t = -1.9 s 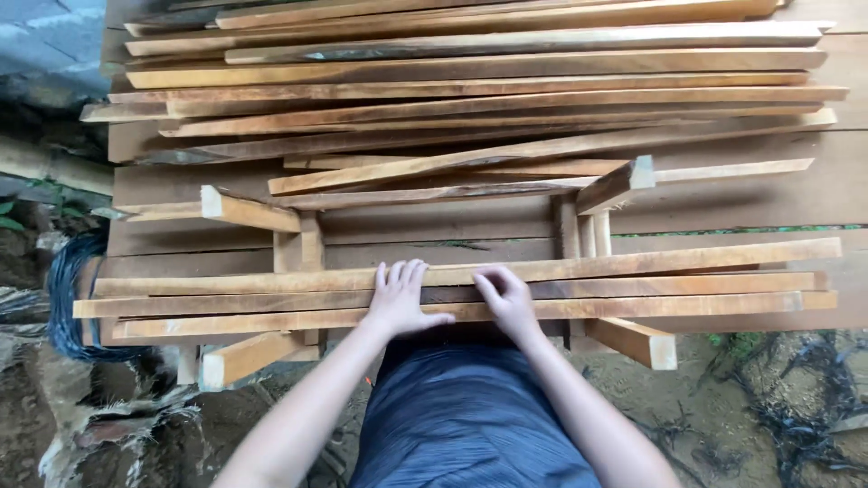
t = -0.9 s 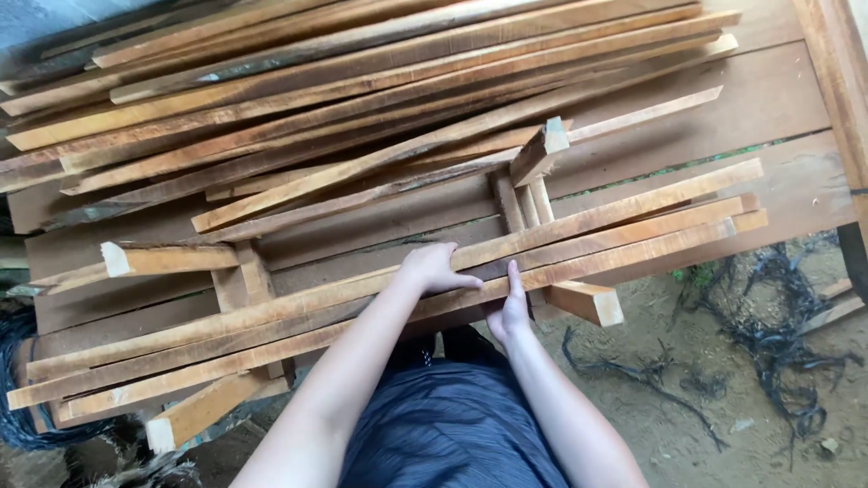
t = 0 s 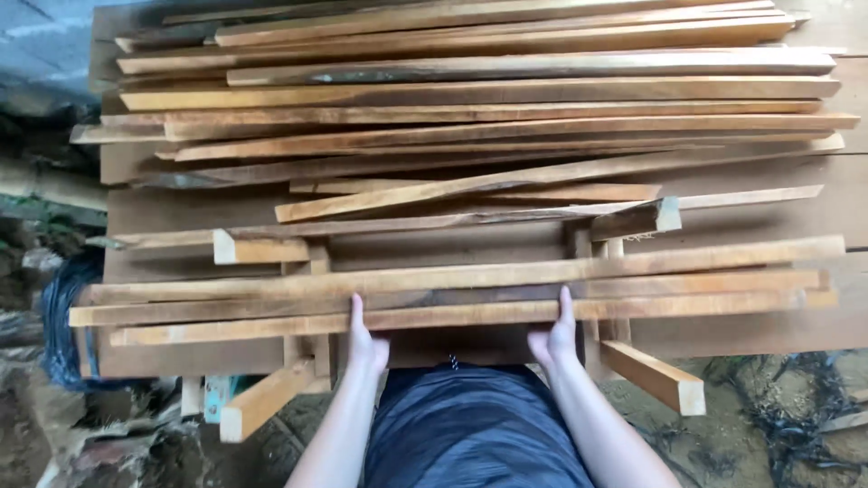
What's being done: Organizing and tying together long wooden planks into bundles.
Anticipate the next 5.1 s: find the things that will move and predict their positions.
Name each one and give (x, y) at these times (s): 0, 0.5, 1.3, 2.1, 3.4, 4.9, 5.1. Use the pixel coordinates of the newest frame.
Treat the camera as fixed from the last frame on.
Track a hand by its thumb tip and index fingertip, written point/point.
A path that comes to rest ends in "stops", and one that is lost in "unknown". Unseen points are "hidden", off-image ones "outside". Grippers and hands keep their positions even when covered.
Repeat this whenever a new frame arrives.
bunch of long wooden planks: (454, 294) (444, 260) (473, 277) (439, 290) (487, 292) (488, 273) (494, 281)
left hand: (354, 296)/(369, 295) (343, 249)/(370, 265) (500, 298)/(484, 286) (544, 306)/(521, 265) (530, 310)/(514, 258) (690, 297)/(699, 226) (691, 296)/(690, 227)
right hand: (568, 288)/(552, 283) (561, 249)/(542, 251) (561, 326)/(571, 282) (676, 311)/(710, 280) (780, 234)/(782, 230) (762, 261)/(767, 256) (748, 252)/(745, 248)

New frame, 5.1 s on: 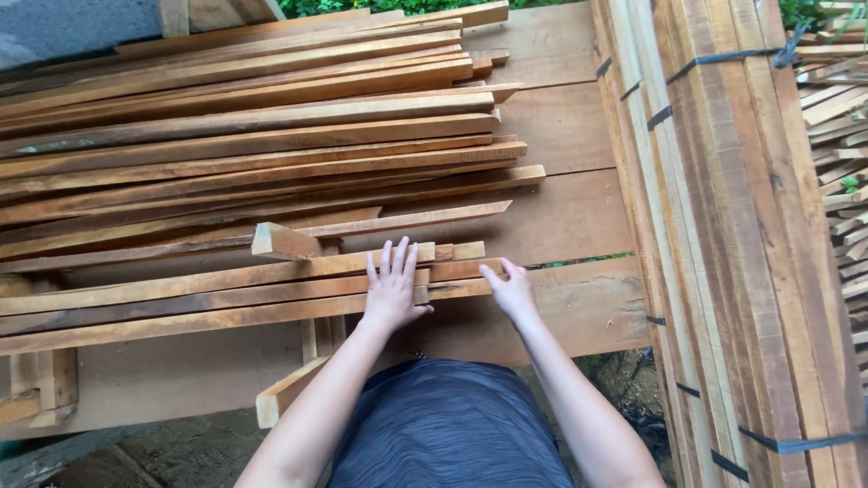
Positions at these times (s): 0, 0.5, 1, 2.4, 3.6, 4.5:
bunch of long wooden planks: (163, 306) (169, 304) (172, 302) (168, 297) (167, 299) (174, 288)
right hand: (478, 267)/(499, 263) (473, 270)/(478, 266) (444, 284)/(443, 291) (482, 271)/(481, 275) (482, 245)/(478, 251) (515, 216)/(478, 234)

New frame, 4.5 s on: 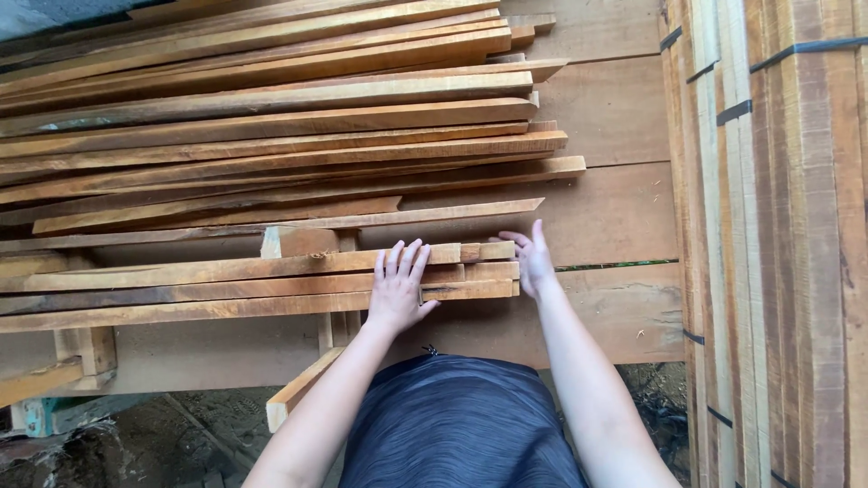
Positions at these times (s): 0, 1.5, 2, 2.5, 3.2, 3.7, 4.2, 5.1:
bunch of long wooden planks: (183, 291) (183, 295) (173, 296) (179, 299) (176, 308) (177, 304) (180, 304) (184, 302)
left hand: (434, 306)/(426, 247) (445, 308)/(436, 247) (439, 304)/(434, 248) (443, 308)/(437, 253) (436, 301)/(437, 267) (431, 316)/(418, 260) stops
right hand: (542, 216)/(500, 230) (508, 261)/(505, 237) (514, 225)/(508, 225) (504, 207)/(494, 225) (451, 307)/(452, 270) (455, 308)/(450, 276) (526, 297)/(531, 271) (516, 203)/(492, 226)

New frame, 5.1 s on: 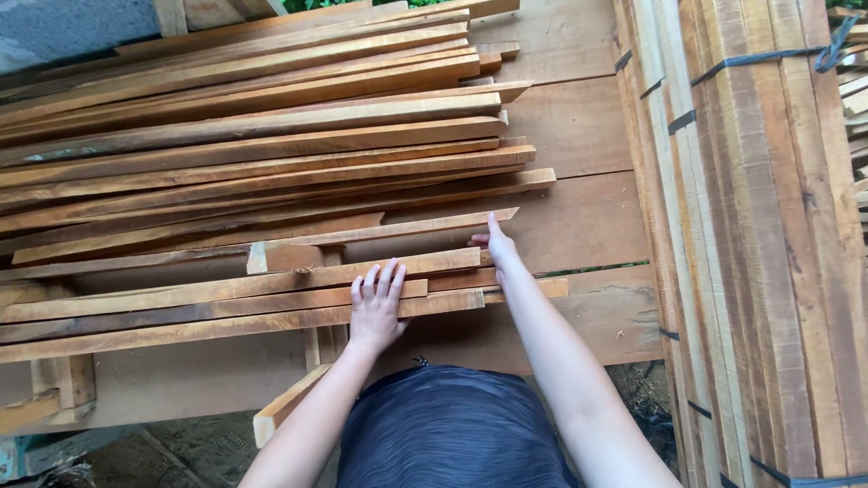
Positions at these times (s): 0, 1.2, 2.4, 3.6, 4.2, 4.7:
bunch of long wooden planks: (170, 314) (168, 312) (169, 309) (193, 313) (203, 311) (204, 306)
left hand: (407, 316)/(402, 266) (406, 315)/(403, 267) (408, 316)/(407, 272) (462, 314)/(463, 274) (469, 317)/(453, 246) (446, 314)/(440, 249)
right hand: (495, 214)/(473, 237) (499, 241)/(494, 258) (481, 266)/(484, 242) (503, 216)/(478, 232) (504, 217)/(478, 235) (487, 227)/(471, 244)

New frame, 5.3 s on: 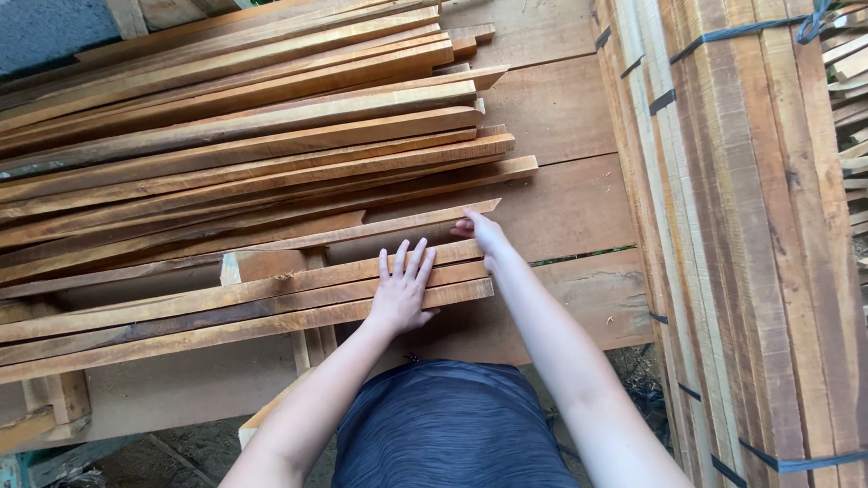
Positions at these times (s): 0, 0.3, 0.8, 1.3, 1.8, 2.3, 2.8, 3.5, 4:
bunch of long wooden planks: (176, 324) (172, 328) (172, 331) (157, 342) (167, 326) (188, 316) (178, 322) (190, 319) (171, 323)
left hand: (432, 313)/(430, 250) (432, 310)/(430, 251) (435, 313)/(433, 252) (362, 300)/(352, 262) (199, 366)/(160, 318) (198, 369)/(172, 323) (129, 367)/(95, 313) (135, 357)/(116, 316) (127, 365)/(108, 341)
right hand: (467, 209)/(462, 219) (474, 210)/(461, 225) (468, 233)/(461, 247) (367, 316)/(368, 303) (275, 351)/(260, 312) (271, 345)/(265, 306) (142, 382)/(126, 325) (164, 366)/(134, 310) (115, 377)/(114, 307)

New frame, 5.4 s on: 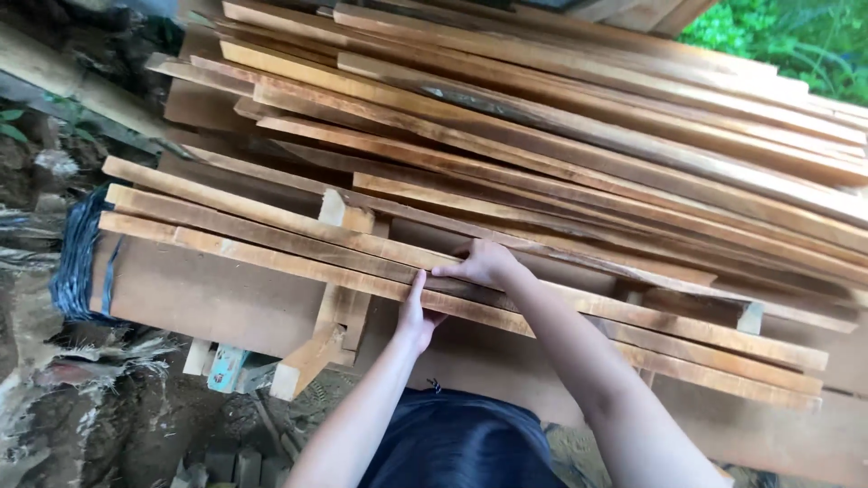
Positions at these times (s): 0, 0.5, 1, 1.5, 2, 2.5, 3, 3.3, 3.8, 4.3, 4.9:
bunch of long wooden planks: (445, 285) (436, 275) (411, 279) (411, 273) (411, 273) (408, 279) (455, 291) (456, 292) (458, 294) (460, 294) (469, 301)
left hand: (422, 268)/(424, 275) (336, 359)/(341, 354) (218, 239)/(240, 261) (175, 214)/(222, 241) (167, 232)/(221, 232) (224, 255)/(219, 226) (488, 349)/(507, 289) (488, 340)/(515, 279) (477, 331)/(510, 281) (478, 331)/(512, 282) (488, 332)/(511, 288)
right hand: (435, 275)/(455, 262) (412, 265)/(407, 248) (240, 254)/(259, 207) (215, 219)/(265, 213) (222, 222)/(264, 216) (365, 304)/(367, 309) (578, 346)/(552, 338) (627, 359)/(592, 333) (617, 344)/(588, 340) (592, 328)/(547, 349) (521, 298)/(532, 290)

